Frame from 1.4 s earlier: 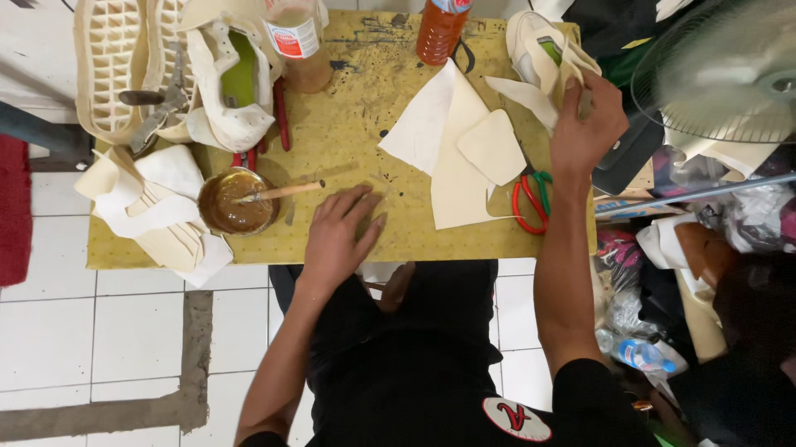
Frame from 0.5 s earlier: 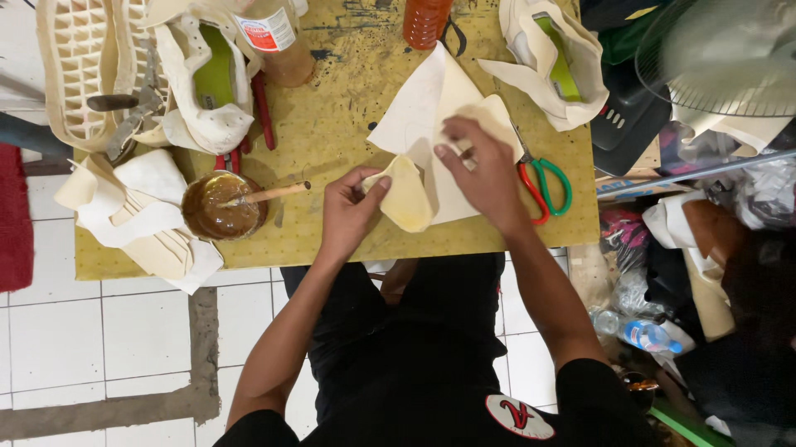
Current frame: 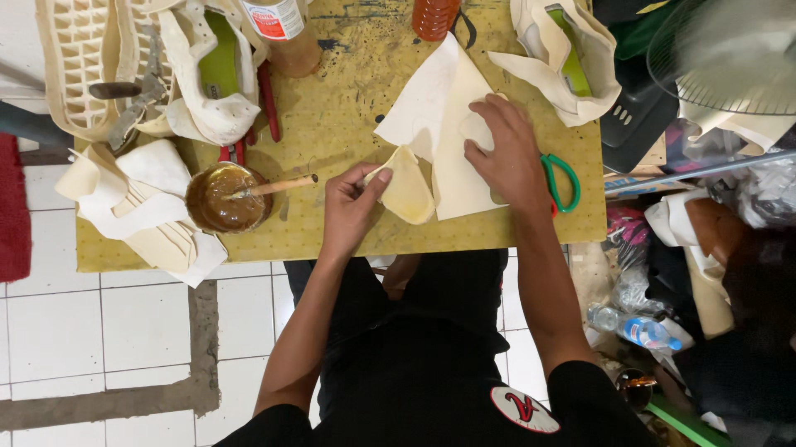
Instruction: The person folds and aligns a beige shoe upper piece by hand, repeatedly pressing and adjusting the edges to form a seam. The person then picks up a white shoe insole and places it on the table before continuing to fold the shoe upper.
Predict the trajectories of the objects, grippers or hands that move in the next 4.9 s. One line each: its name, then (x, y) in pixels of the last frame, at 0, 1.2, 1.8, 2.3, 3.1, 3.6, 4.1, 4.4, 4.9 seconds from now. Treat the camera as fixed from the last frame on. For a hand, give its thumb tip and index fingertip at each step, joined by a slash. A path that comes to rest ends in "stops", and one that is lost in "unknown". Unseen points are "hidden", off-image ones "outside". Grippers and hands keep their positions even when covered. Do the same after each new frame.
beige layered shoe upper piece: (405, 186) (427, 131) (429, 135) (446, 107) (449, 118) (449, 128) stops
small cream foam pad: (476, 130) (465, 112) (468, 129) (468, 104) (462, 115) (460, 127) stops
left hand: (392, 168)/(396, 168) (425, 124)/(419, 122) (404, 123)/(436, 107) (437, 139)/(426, 102) (432, 123)/(429, 104) (427, 127)/(406, 82) (428, 131)/(408, 85) stops
right hand: (469, 141)/(472, 105) (486, 69)/(476, 73) (501, 105)/(493, 105) (472, 109)/(510, 91) (464, 118)/(508, 85) (464, 131)/(513, 107) stops

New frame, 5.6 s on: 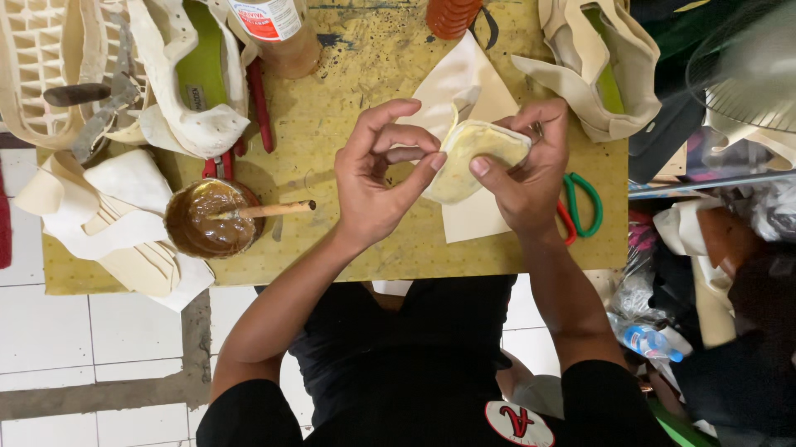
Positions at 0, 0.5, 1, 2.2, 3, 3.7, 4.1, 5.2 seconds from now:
beige layered shoe upper piece: (465, 151) (466, 152) (465, 151) (465, 158) (464, 156) (448, 167) (464, 159) (469, 164)
small cream foam pad: (474, 161) (474, 163) (470, 166) (469, 169) (466, 168) (457, 173) (471, 166) (473, 169)
left hand: (441, 155)/(415, 105) (445, 160)/(418, 107) (442, 155)/(412, 103) (442, 158)/(416, 109) (442, 158)/(415, 107) (420, 141)/(409, 100) (451, 164)/(438, 116) (447, 157)/(444, 125)
right hand: (479, 157)/(525, 130) (471, 155)/(492, 138) (465, 157)/(484, 140) (458, 163)/(471, 149) (459, 161)/(467, 147) (475, 150)/(478, 140) (495, 137)/(495, 123) (483, 150)/(492, 119)

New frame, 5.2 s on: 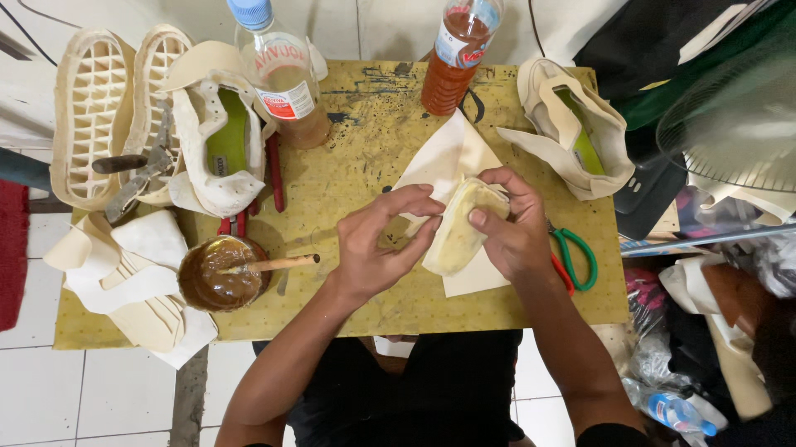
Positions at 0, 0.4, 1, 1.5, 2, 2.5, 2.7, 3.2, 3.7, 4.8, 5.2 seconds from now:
beige layered shoe upper piece: (458, 223) (460, 222) (462, 222) (460, 222) (459, 222) (452, 225) (453, 228) (460, 221) (437, 201) (463, 220) (463, 222)
small cream foam pad: (464, 228) (467, 227) (469, 226) (469, 225) (468, 225) (460, 229) (459, 232) (469, 213) (441, 198) (464, 221) (464, 223)
left hand: (436, 217)/(431, 190) (433, 216)/(426, 181) (433, 216)/(424, 172) (436, 217)/(424, 165) (437, 221)/(426, 167) (437, 217)/(423, 167) (435, 216)/(419, 162) (430, 209)/(429, 193) (412, 182)/(409, 178) (432, 209)/(445, 203) (443, 226)/(439, 212)
right hand: (472, 211)/(479, 185) (472, 209)/(481, 185) (475, 204)/(483, 181) (473, 202)/(481, 181) (471, 200)/(481, 179) (460, 209)/(473, 185) (457, 207)/(466, 176) (461, 171)/(435, 173) (541, 183)/(506, 129) (486, 187)/(498, 176) (484, 188)/(498, 180)

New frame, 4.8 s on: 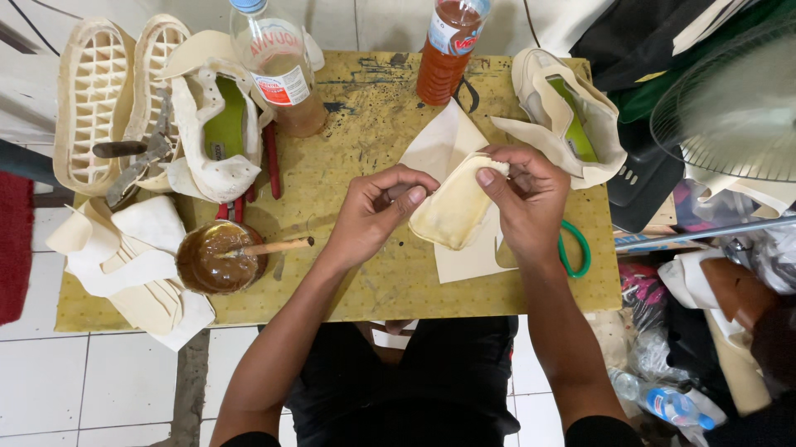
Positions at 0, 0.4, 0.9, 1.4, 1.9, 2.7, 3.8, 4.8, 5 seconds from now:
beige layered shoe upper piece: (455, 202) (455, 204) (465, 198) (462, 198) (469, 189) (470, 192) (441, 212) (440, 229) (440, 229)
small cream foam pad: (456, 204) (457, 206) (466, 199) (463, 198) (471, 190) (471, 193) (444, 220) hidden hidden
left hand: (424, 191)/(437, 185) (435, 208)/(432, 195) (419, 194)/(431, 168) (423, 200)/(427, 173) (422, 206)/(421, 170) (417, 199)/(422, 178) (409, 199)/(409, 198) (435, 223)/(439, 223) (434, 222)/(439, 223)
right hand: (478, 170)/(490, 160) (476, 171)/(490, 164) (496, 159)/(503, 152) (493, 157)/(499, 154) (516, 157)/(528, 157) (520, 155)/(541, 151) (505, 196)/(456, 172) (447, 239)/(444, 223) (446, 236)/(445, 224)

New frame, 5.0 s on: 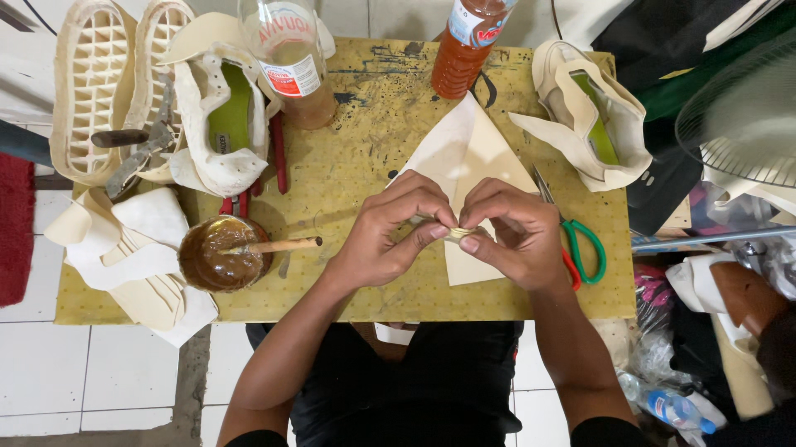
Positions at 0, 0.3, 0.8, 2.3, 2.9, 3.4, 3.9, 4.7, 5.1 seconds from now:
beige layered shoe upper piece: (456, 232) (456, 232) (456, 251) (457, 236) (459, 230) (456, 223) (440, 220) (440, 216) (445, 223)
left hand: (450, 224)/(456, 226) (450, 222)/(456, 223) (447, 232)/(454, 235) (452, 227)/(459, 228) (459, 232)/(463, 226) (442, 212)/(445, 215) (432, 200)/(434, 201) (395, 180)/(413, 174) (440, 197)/(440, 190)
right hand: (462, 239)/(462, 226) (460, 238)/(466, 227) (471, 250)/(464, 245) (459, 237)/(465, 231) (460, 223)/(466, 231) (457, 227)/(472, 218) (457, 225)/(448, 219) (457, 206)/(470, 170) (470, 207)/(478, 186)

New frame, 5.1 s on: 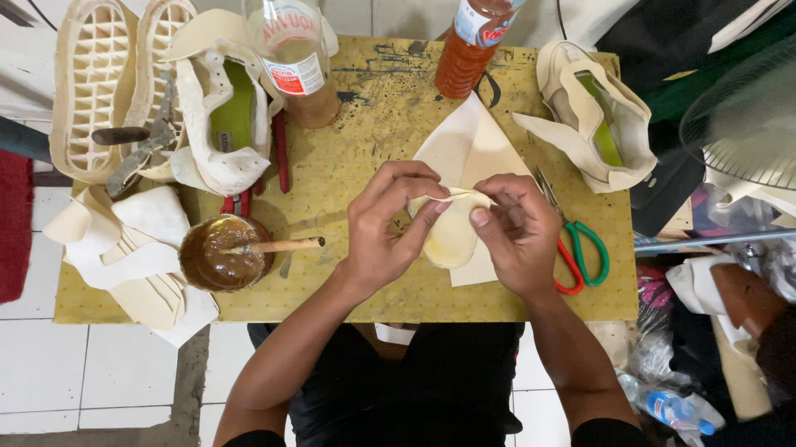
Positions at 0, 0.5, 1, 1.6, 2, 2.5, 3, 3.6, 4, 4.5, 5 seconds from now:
beige layered shoe upper piece: (450, 226) (455, 223) (457, 225) (457, 231) (456, 233) (456, 236) (456, 213) (447, 205) (450, 199) (448, 197) (449, 218)
left hand: (446, 200)/(446, 193) (450, 212)/(453, 212) (453, 225)/(450, 227) (456, 232)/(450, 236) (453, 234)/(446, 238) (454, 241)/(449, 245) (458, 216)/(451, 208) (455, 222)/(459, 217) (458, 228)/(462, 222) (464, 232)/(463, 232) (449, 217)/(455, 210)
right hand: (475, 209)/(483, 188) (475, 210)/(478, 195) (471, 222)/(474, 213) (468, 227)/(469, 222) (471, 233)/(468, 225) (469, 233)/(469, 229) (468, 213)/(478, 206) (463, 211)/(475, 212) (462, 218)/(476, 214) (469, 218)/(471, 213) (470, 222)/(476, 217)

